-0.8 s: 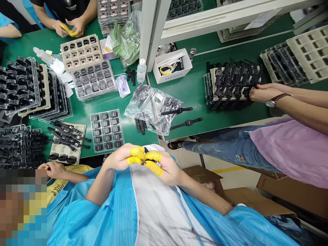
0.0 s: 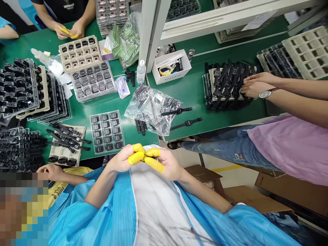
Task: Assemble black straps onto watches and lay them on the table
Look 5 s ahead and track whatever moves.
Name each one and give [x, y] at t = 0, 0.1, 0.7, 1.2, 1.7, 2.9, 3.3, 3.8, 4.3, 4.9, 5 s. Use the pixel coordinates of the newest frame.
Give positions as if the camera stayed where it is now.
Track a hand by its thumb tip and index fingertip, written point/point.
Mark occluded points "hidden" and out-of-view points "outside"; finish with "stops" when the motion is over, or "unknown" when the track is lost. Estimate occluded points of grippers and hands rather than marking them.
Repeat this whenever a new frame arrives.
black strap watch: hidden hidden hidden hidden hidden hidden hidden [143, 162] [148, 156] [149, 159] [148, 156]
left hand: [142, 156]/[141, 160] [142, 156]/[141, 160] [142, 157]/[138, 163] [141, 157]/[136, 163] [139, 155]/[137, 160] [141, 155]/[136, 160] [141, 155]/[136, 160] [139, 149]/[135, 156] [145, 150]/[142, 158] [138, 147]/[139, 157] [140, 151]/[141, 150]
right hand: [145, 161]/[145, 164] [145, 161]/[145, 164] [141, 164]/[143, 166] [138, 166]/[139, 166] [141, 161]/[141, 163] [139, 159]/[142, 164] [140, 159]/[146, 164] [141, 158]/[145, 161] [153, 161]/[150, 162] [151, 158]/[151, 161] [153, 150]/[156, 156]

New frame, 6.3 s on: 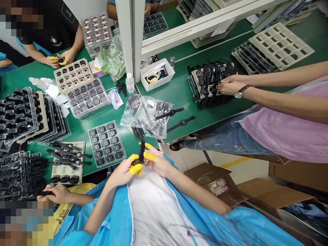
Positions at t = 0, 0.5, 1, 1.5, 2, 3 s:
black strap watch: [141, 156] [152, 153] [175, 139] [183, 121] [181, 123] [198, 118]
black strap watch: [183, 122] [183, 122] [183, 122] hidden hidden [198, 119]
black strap watch: [172, 113] [172, 113] [172, 113] [172, 113] [172, 113] [194, 120]
right hand: [143, 157]/[141, 153] [159, 143]/[159, 144] [187, 129]/[185, 133] [192, 116]/[191, 116] [192, 117]/[193, 118] [198, 123]/[194, 113]

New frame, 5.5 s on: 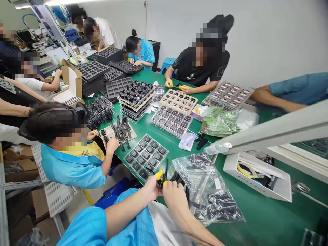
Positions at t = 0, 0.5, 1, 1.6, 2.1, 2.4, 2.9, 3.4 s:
black strap watch: [163, 180] [142, 158] [136, 160] [136, 133] [131, 134] [130, 131] stops
black strap watch: [161, 182] [142, 162] [136, 164] [125, 162] [123, 161] [121, 156] [122, 146] [123, 132]
black strap watch: [160, 183] [140, 162] [135, 164] [123, 161] [122, 162] [120, 157] [119, 149] [115, 149]
left hand: [162, 172]/[163, 178] [145, 153]/[146, 152] [138, 153]/[143, 153] [126, 157]/[129, 153] [123, 155]/[128, 154] [120, 150]/[123, 146] [118, 143]/[123, 141] [115, 142]/[119, 142]
right hand: [168, 188]/[166, 188] [142, 161]/[145, 162] [141, 143]/[144, 148] [134, 138]/[134, 138] [130, 139]/[130, 140] [132, 140]/[134, 141] [122, 150]/[122, 152] [123, 138]/[122, 138]

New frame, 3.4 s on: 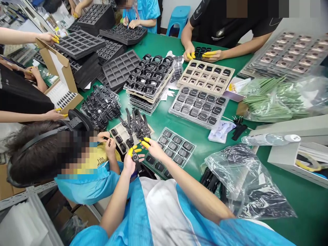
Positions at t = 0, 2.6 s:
black strap watch: [139, 135] [137, 127]
black strap watch: [135, 158] [126, 135]
left hand: [133, 148]/[136, 146] [120, 137]/[120, 135]
right hand: [142, 143]/[140, 142] [130, 138]/[130, 139]

